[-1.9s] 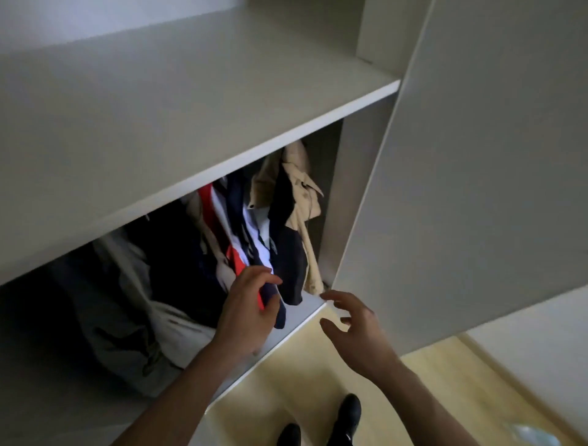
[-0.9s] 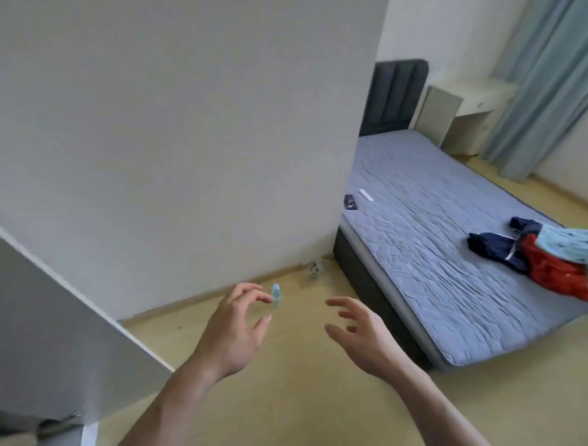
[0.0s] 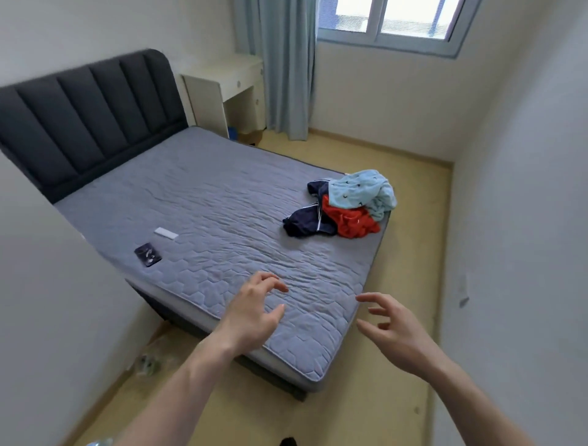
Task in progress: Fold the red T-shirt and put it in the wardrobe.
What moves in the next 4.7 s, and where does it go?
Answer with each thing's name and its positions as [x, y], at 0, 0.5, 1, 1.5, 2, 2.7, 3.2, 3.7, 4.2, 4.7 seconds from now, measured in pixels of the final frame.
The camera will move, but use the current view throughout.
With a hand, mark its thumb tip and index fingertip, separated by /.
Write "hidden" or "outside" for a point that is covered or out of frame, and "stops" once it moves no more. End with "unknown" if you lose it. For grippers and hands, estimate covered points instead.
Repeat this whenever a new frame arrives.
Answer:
red T-shirt: [350, 221] [350, 221] [350, 221] [350, 221] [350, 221] [350, 199] [344, 184] [320, 182] [313, 196] [296, 196]
left hand: [285, 304]/[288, 291] [349, 224]/[349, 217] [354, 194]/[352, 189] [341, 191]/[340, 188] [341, 215]/[340, 212] [345, 215]/[344, 211] [340, 170]/[333, 174] [328, 138]/[332, 127] [300, 181]/[273, 170] [275, 182]/[269, 196]
right hand: [356, 321]/[356, 299] [403, 233]/[402, 220] [393, 192]/[386, 185] [380, 194]/[373, 190] [366, 214]/[360, 212] [361, 197]/[356, 196] [358, 135]/[355, 134] [341, 175]/[328, 167] [330, 142]/[325, 144] [315, 138]/[317, 145]

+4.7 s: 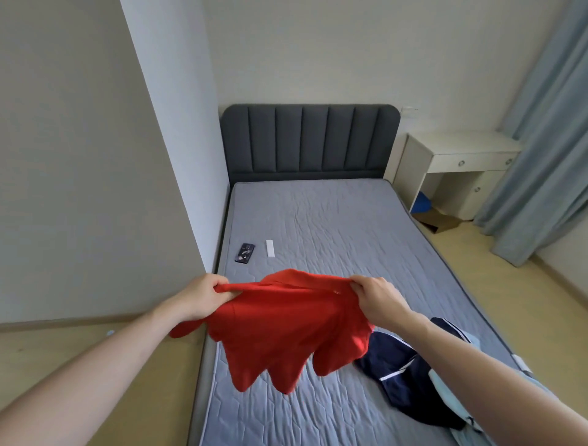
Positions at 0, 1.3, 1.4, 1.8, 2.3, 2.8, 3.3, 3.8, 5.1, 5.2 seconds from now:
red T-shirt: [285, 324] [279, 276] [286, 297] [277, 384] [276, 403] [276, 405] [279, 398] [296, 383] [303, 393] [303, 394]
left hand: [242, 291]/[220, 299] [247, 281]/[226, 282] [251, 317]/[234, 313] [245, 445]/outside outside outside outside [339, 392]/[334, 379] [289, 331]/[289, 326] [292, 332]/[293, 321]
right hand: [355, 282]/[354, 292] [356, 263]/[354, 263] [350, 296]/[348, 295] [348, 419]/[333, 418] [329, 417]/[336, 403] [338, 400]/[339, 404] [340, 422]/[344, 413] [367, 416]/[366, 405] [322, 422]/[328, 419] [322, 421]/[328, 418]

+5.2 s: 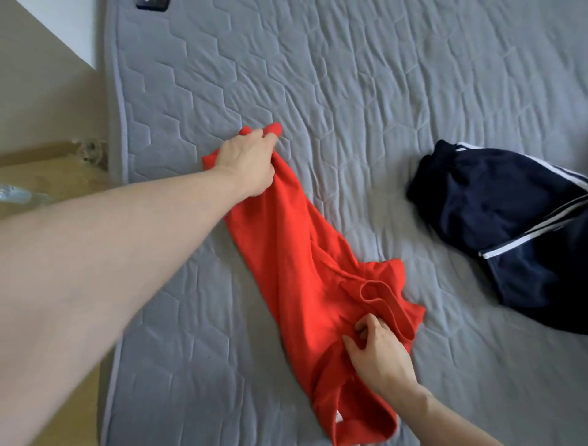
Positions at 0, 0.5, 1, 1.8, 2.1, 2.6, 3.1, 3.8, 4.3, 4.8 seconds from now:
red T-shirt: [305, 280] [310, 276] [307, 277] [297, 281] [300, 283] [273, 251] [252, 197] [257, 193] [311, 345] [321, 344]
left hand: [270, 164]/[273, 137] [282, 317]/[249, 293] [348, 393]/[346, 400] [324, 419]/[318, 424] [318, 412]/[311, 412] [253, 308]/[257, 291] [192, 176]/[190, 173] [253, 238]/[250, 228] [327, 425]/[318, 435] [284, 303]/[244, 281]
right hand: [343, 334]/[355, 329] [381, 297]/[417, 277] [399, 321]/[400, 319] [353, 347]/[363, 319] [364, 367]/[371, 361] [331, 287]/[338, 287] [267, 133]/[283, 134] [284, 215]/[288, 205] [357, 341]/[360, 335] [351, 372]/[365, 369]

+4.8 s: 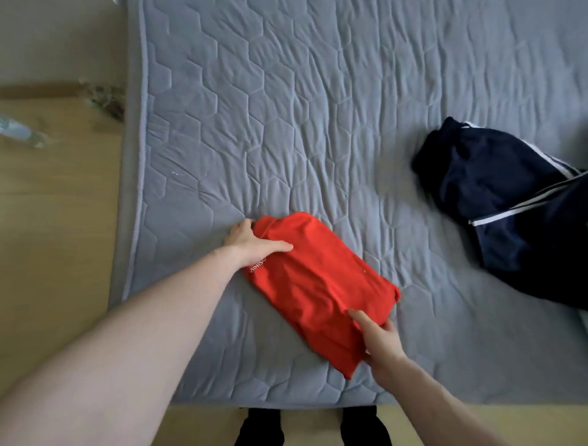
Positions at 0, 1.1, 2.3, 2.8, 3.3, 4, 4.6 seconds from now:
left hand: [294, 246]/[254, 229] [313, 275]/[262, 251] unknown
right hand: [346, 312]/[357, 313] [354, 281]/[368, 275] unknown

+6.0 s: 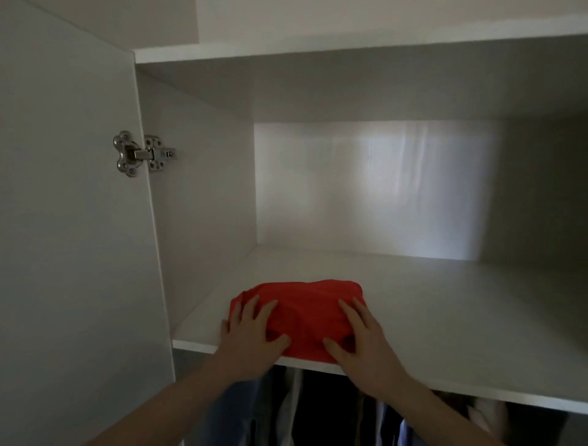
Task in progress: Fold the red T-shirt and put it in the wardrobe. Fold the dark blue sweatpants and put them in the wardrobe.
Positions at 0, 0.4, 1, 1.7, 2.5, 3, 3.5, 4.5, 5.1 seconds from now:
red T-shirt: [303, 315] [295, 289] [288, 259] [289, 254] [282, 257] [282, 257] hidden hidden hidden
left hand: [291, 333]/[276, 295] [285, 305]/[271, 280] [280, 270]/[270, 255] [276, 271]/[263, 256] [279, 319]/[271, 299] [307, 394]/[309, 366] unknown
right hand: [323, 337]/[341, 296] [305, 307]/[320, 284] [295, 272]/[308, 257] [292, 273]/[309, 256] [307, 345]/[318, 318] outside/[357, 390] unknown

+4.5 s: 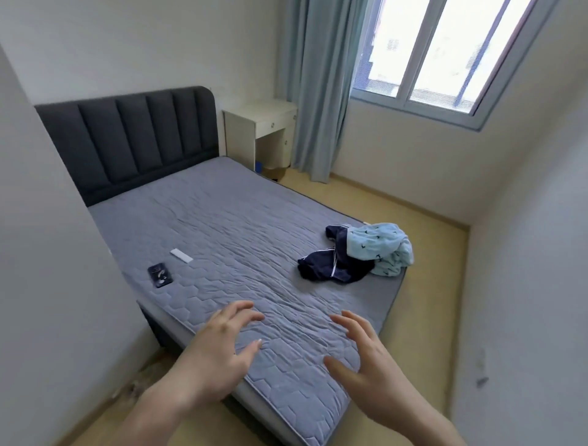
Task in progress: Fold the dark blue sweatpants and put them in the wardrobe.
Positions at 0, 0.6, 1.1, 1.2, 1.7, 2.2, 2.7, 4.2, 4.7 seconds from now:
dark blue sweatpants with white stripes: [336, 263] [336, 263] [336, 263] [336, 263] [336, 263] [336, 263] [344, 260] [335, 293] [339, 287]
left hand: [261, 337]/[266, 315] [389, 275]/[388, 263] [397, 258]/[392, 251] [383, 255]/[379, 249] [349, 258]/[343, 255] [338, 286]/[333, 285] [338, 293]/[334, 291] [324, 319]/[315, 318] [333, 305]/[334, 309]
right hand: [324, 354]/[328, 315] [430, 293]/[432, 271] [436, 260]/[429, 247] [423, 255]/[415, 244] [384, 256]/[376, 251] [354, 279]/[346, 275] [346, 277]/[343, 277] [343, 309]/[340, 313] [358, 306]/[353, 301]

